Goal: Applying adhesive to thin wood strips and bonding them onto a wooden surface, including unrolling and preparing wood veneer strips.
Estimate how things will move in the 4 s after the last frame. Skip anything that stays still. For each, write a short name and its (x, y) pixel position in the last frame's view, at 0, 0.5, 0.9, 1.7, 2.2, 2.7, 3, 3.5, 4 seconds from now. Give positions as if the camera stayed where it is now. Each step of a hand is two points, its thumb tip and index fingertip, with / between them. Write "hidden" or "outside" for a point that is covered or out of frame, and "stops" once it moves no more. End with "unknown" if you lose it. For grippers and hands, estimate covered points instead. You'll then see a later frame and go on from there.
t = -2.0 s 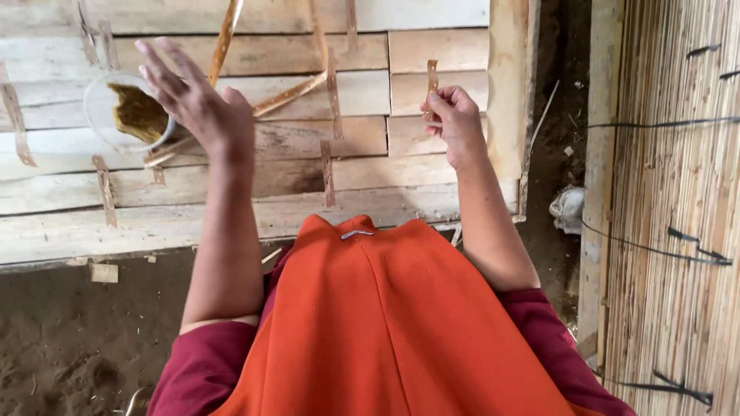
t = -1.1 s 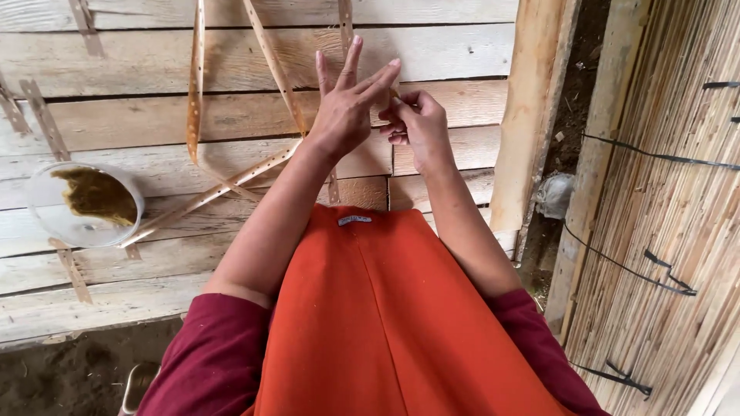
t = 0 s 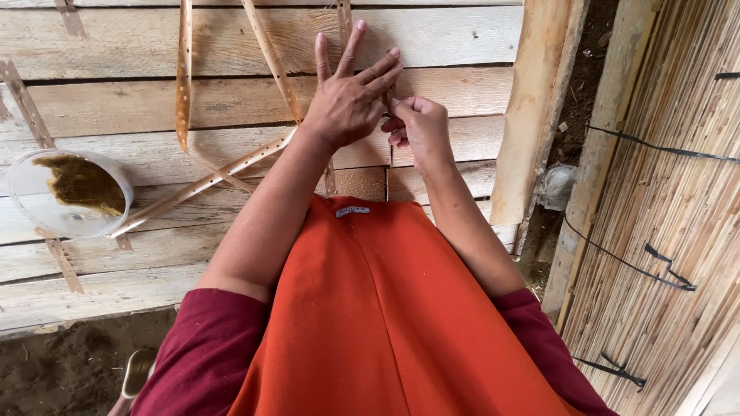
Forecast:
left hand: (383, 96)/(405, 62) (396, 91)/(404, 63) (396, 98)/(404, 54) (396, 105)/(393, 34) (394, 89)/(404, 59) (371, 87)/(398, 38) (380, 88)/(406, 53) (363, 95)/(399, 70) (331, 211)/(350, 191)
right hand: (388, 98)/(391, 113) (385, 98)/(395, 121) (412, 87)/(428, 88) (385, 60)/(452, 6) (382, 105)/(440, 38) (395, 58)/(447, 5) (390, 62)/(445, 9) (406, 126)/(437, 87) (379, 214)/(376, 203)

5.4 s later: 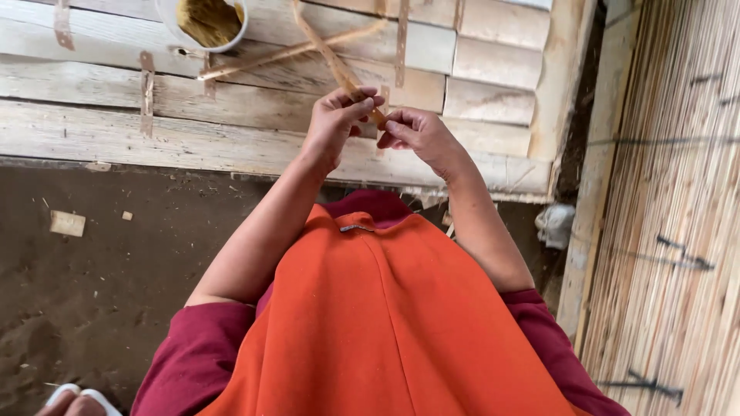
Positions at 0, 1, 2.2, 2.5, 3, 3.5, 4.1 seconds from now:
long perforated brown tape strip: (330, 55) outside (303, 83) stops
medium perforated brown tape piece: hidden outside (176, 4) (186, 12) (203, 5) (237, 22) (407, 37)
left hand: (373, 102)/(374, 92) (189, 27)/(190, 22) (144, 12)/outside (143, 13)/outside (195, 70)/outside (215, 70)/(220, 4) (405, 10)/(403, 13)
right hand: (385, 125)/(379, 125) outside outside (208, 24)/(214, 32) (222, 23)/(219, 35) (242, 27)/(244, 43) (408, 59)/(399, 73)

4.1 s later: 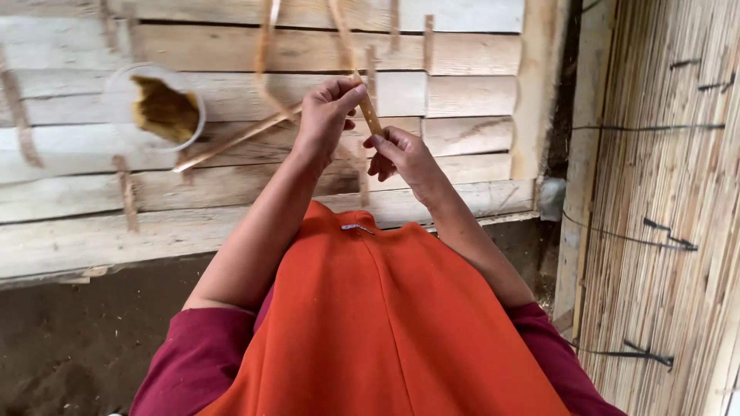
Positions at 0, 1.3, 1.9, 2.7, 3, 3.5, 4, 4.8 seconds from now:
medium perforated brown tape piece: (369, 113) (430, 76) (432, 77) (429, 78) (428, 80) (429, 73) stops
left hand: (363, 89)/(361, 89) (426, 64)/(425, 57) (428, 76)/(436, 56) (431, 101)/(436, 60) (434, 104)/(435, 59) (431, 102)/(432, 53) (432, 106)/(418, 50) (432, 83)/(430, 52)
right hand: (373, 138)/(366, 149) (430, 126)/(425, 135) (431, 125)/(424, 135) (426, 127)/(425, 144) (424, 128)/(425, 147) (433, 92)/(460, 70) (427, 52)/(461, 27) (415, 92)/(453, 44)

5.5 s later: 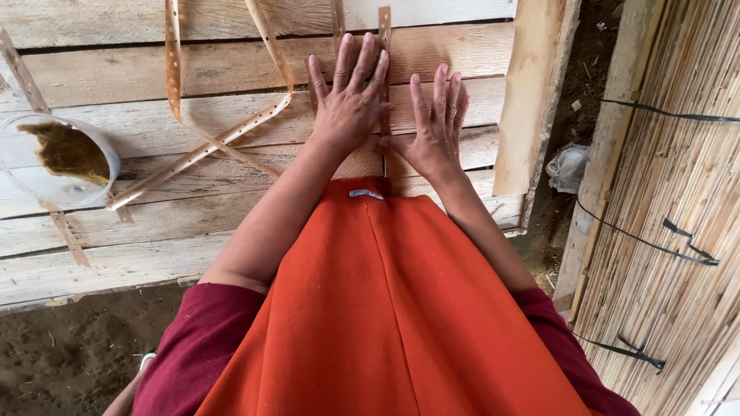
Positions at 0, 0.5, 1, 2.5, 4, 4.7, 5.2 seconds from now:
long perforated brown tape strip: (235, 133) (235, 133) (235, 133) (235, 133) (114, 108) (73, 63) (73, 63)
longer perforated brown tape piece: hidden hidden hidden hidden hidden (27, 199) (8, 168)
left hand: (393, 108)/(387, 53) (395, 109)/(381, 47) (397, 101)/(372, 43) (302, 90)/(280, 66) (64, 225)/(64, 210) outside (36, 200)/(43, 210)
right hand: (374, 143)/(415, 78) (390, 129)/(433, 76) (378, 54)/(423, 2) (388, 134)/(393, 108) (39, 217)/(26, 213) outside outside

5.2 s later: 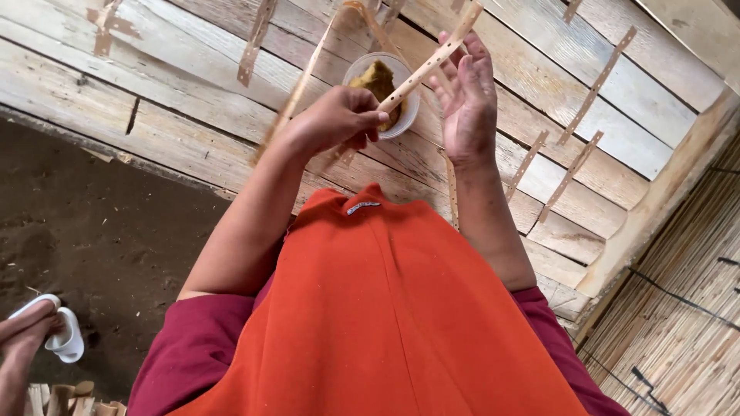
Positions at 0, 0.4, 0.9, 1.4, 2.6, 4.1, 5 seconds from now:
longer perforated brown tape piece: (405, 89) (382, 82) (377, 101) (397, 101) (557, 232) stops
left hand: (389, 119)/(382, 127) (358, 104)/(359, 77) (364, 97)/(371, 80) (401, 105)/(395, 98) (527, 223)/(555, 201) (532, 231)/(550, 201) (523, 246)/(550, 203)
right hand: (462, 59)/(463, 31) (427, 99)/(429, 71) (362, 143)/(365, 93) (426, 88)/(408, 88) (530, 243)/(526, 245) (525, 248)/(517, 256) (519, 245)/(516, 241)

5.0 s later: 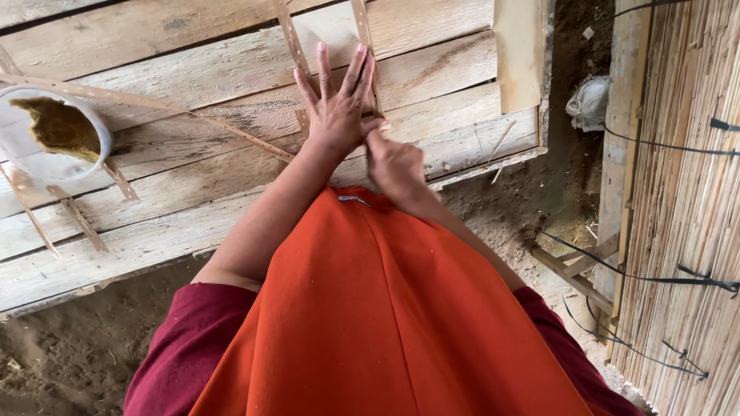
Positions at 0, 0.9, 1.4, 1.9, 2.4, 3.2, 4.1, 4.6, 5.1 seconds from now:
clear plastic tub with brown sponge: (51, 132) (51, 132) (51, 132) (51, 132) (51, 132) (50, 132) (403, 88) stops
longer perforated brown tape piece: (375, 86) (363, 52) stops
short perforated brown tape piece: hidden (448, 73) (448, 73) (448, 73) (291, 94) (22, 191) (431, 92) (411, 66) (432, 63)
left hand: (388, 123)/(371, 52) (386, 122)/(358, 45) (391, 126)/(372, 47) (376, 92)/(365, 45) (318, 112)/(295, 56) (54, 169)/(45, 153) (423, 104)/(406, 42) (388, 96)/(385, 88) (390, 84)/(379, 89)
right hand: (369, 131)/(366, 127) (354, 35)/outside (360, 92)/(403, 46) (370, 134)/(407, 79) (302, 98)/(290, 91) (119, 113)/(106, 92) (426, 86)/(433, 87) (422, 48)/(431, 35) (409, 131)/(382, 82)

